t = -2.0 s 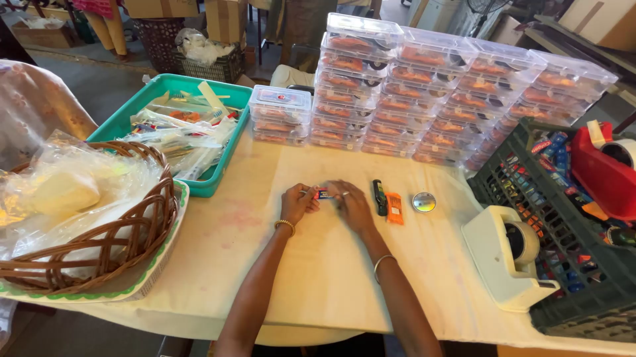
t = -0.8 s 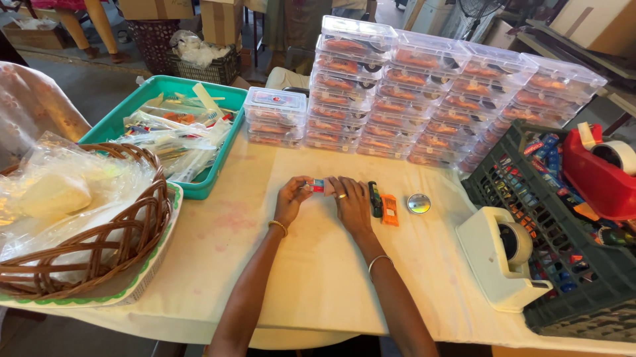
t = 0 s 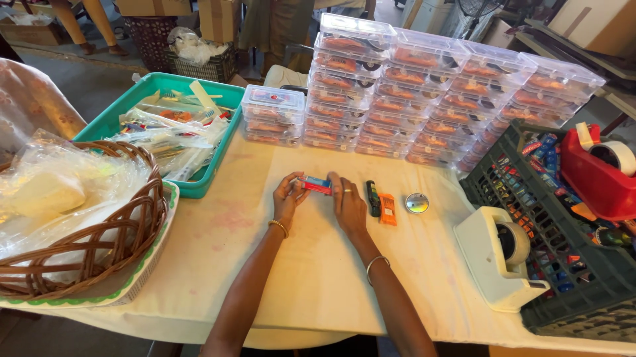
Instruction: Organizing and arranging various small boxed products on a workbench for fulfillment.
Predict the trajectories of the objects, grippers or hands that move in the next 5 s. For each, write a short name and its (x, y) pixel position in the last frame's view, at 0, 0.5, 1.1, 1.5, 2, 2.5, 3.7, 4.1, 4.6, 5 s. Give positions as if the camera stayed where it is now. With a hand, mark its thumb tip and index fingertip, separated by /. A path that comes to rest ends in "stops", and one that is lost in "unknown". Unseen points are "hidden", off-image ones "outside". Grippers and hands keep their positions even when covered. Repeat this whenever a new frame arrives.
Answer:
red and blue toothpaste box: (317, 184) (313, 174) (340, 187) (324, 190) (322, 195) (322, 196) (336, 177) (343, 205) (342, 201) (355, 194)
brown wiping cloth: (336, 191) (329, 195) (328, 186) (342, 179) (331, 197) (336, 196) (333, 196) (353, 193) (350, 199) (347, 198)
left hand: (299, 181)/(301, 173) (321, 192)/(318, 185) (320, 193)/(324, 204) (310, 183)/(315, 187) (314, 185)/(319, 191) (309, 185)/(314, 183) (321, 205)/(322, 182) (341, 221)/(340, 200) stops
right hand: (333, 188)/(338, 177) (334, 191)/(331, 190) (323, 198)/(321, 180) (337, 191)/(338, 175) (326, 199)/(332, 189) (339, 187)/(332, 204) (337, 194)/(332, 209) (360, 180)/(347, 192) (364, 186)/(351, 188) (356, 184)/(344, 190)

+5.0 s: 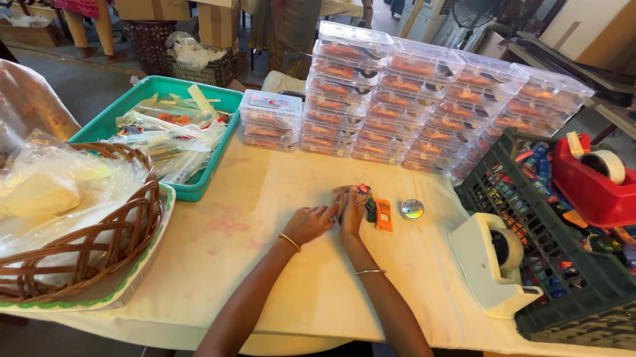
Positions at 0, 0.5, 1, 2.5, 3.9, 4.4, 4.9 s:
red and blue toothpaste box: (351, 197) (351, 193) (337, 205) (320, 204) (352, 201) (342, 207) (333, 205)
brown wiping cloth: (343, 200) (345, 198) (354, 200) (327, 204) (349, 196) (361, 201) (345, 200)
left hand: (333, 222)/(335, 204) (336, 205)/(333, 212) (322, 196)/(325, 220) (325, 209)/(319, 205) (342, 226)/(331, 211) (333, 219)/(327, 211) (324, 205)/(324, 217)
right hand: (352, 187)/(340, 192) (363, 187)/(346, 193) (372, 189)/(356, 188) (322, 210)/(331, 192) (372, 195)/(350, 198) (378, 185)/(363, 188) (352, 184)/(341, 187)

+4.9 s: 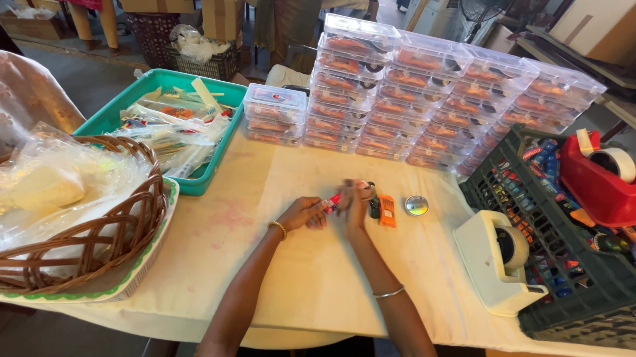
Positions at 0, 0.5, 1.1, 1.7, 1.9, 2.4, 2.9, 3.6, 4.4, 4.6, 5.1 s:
red and blue toothpaste box: (335, 201) (329, 196) (334, 182) (315, 198) (314, 187) (314, 188) (248, 167) stops
small dark green bottle: (375, 201) (375, 201) (375, 201) (375, 201) (375, 201) (375, 201) (351, 202) (321, 203) (310, 187) (309, 186) (294, 177)
brown wiping cloth: (347, 196) (348, 200) (340, 195) (327, 200) (323, 193) (336, 187) (357, 189) (345, 190) (327, 196) (322, 195) (309, 187)
left hand: (325, 202)/(325, 214) (310, 186)/(313, 206) (315, 195)/(314, 187) (321, 204)/(323, 188) (312, 186)/(304, 168) (293, 178)/(299, 173) (249, 175)/(243, 167) (312, 208)/(308, 196) (309, 192)/(305, 182) (307, 187)/(304, 174) (291, 175)/(289, 175)
right hand: (353, 181)/(343, 184) (361, 187)/(352, 186) (320, 193)/(321, 194) (323, 204)/(329, 191) (315, 199)/(322, 182) (349, 182)/(330, 176) (351, 193)/(369, 178) (345, 182)/(345, 167) (334, 186)/(333, 190) (332, 182)/(325, 198) (307, 195)/(305, 188)

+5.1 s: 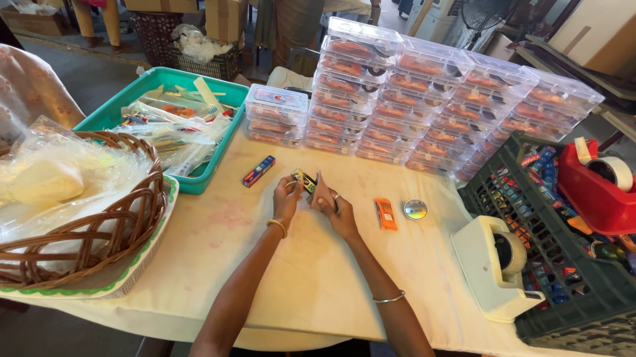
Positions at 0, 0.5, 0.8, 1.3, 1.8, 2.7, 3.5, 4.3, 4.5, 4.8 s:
small dark green bottle: (307, 182) (306, 180) (325, 180) (322, 189) (320, 199) (335, 203) (339, 205) (321, 203) (319, 201) (319, 196)
brown wiping cloth: (321, 192) (320, 193) (339, 196) (331, 186) (336, 180) (346, 210) (356, 204) (333, 198) stops
left hand: (302, 180)/(300, 179) (300, 179)/(299, 172) (327, 196)/(325, 189) (320, 190)/(326, 190) (314, 184)/(322, 202) (330, 203)/(329, 194) (332, 208)/(322, 203) (320, 210)/(315, 203) (320, 206)/(316, 200) (315, 191)/(310, 193)
right hand: (318, 200)/(316, 193) (320, 198)/(322, 193) (338, 194)/(328, 199) (334, 198)/(341, 174) (336, 200)/(334, 180) (348, 188)/(344, 208) (360, 184)/(352, 196) (339, 197)/(339, 190) (332, 201)/(331, 190) (337, 199)/(333, 190)

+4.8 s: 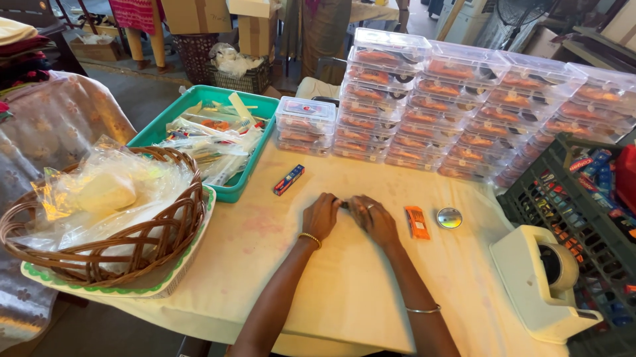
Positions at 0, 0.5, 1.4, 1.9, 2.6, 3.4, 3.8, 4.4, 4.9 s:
brown wiping cloth: (358, 211) (346, 209) (362, 210) (361, 210) (345, 207) (355, 212) (365, 235) (343, 217) (348, 221)
left hand: (340, 200)/(335, 201) (337, 197)/(333, 209) (340, 210)/(345, 200) (337, 217)/(346, 207) (347, 207)/(338, 215) (331, 195)/(333, 186) (348, 210)/(344, 203) (344, 197)/(341, 206) (348, 205)/(347, 202)
right hand: (363, 208)/(358, 198) (348, 216)/(350, 203) (362, 212)/(362, 200) (360, 217)/(359, 204) (350, 216)/(345, 205) (367, 202)/(362, 218) (361, 214)/(353, 231) (338, 225)/(349, 198) (352, 209)/(350, 219)

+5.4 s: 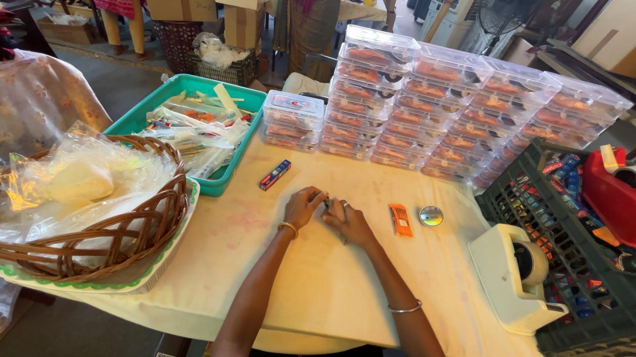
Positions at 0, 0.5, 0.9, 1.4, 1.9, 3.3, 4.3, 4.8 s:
small dark green bottle: (328, 202) (334, 203) (336, 200) (324, 187) hidden (330, 194) (293, 187) (293, 187)
small orange packet: (400, 220) (400, 220) (400, 220) (400, 220) (400, 220) (400, 220) (341, 214) (316, 194)
brown wiping cloth: (335, 222) (347, 205) (356, 202) (332, 211) (341, 196) (368, 199) (361, 198) (320, 206)
left hand: (326, 193)/(320, 197) (320, 192)/(322, 188) (322, 191)/(323, 196) (326, 197)/(324, 193) (327, 196)/(329, 206) (321, 197)/(319, 187) (342, 223)/(342, 202) (308, 185)/(323, 186)
right hand: (323, 216)/(333, 211) (348, 200)/(344, 201) (349, 198)/(361, 197) (331, 213)/(340, 202) (333, 215)/(334, 192) (374, 195)/(375, 198) (374, 200)/(366, 196) (330, 214)/(325, 197)

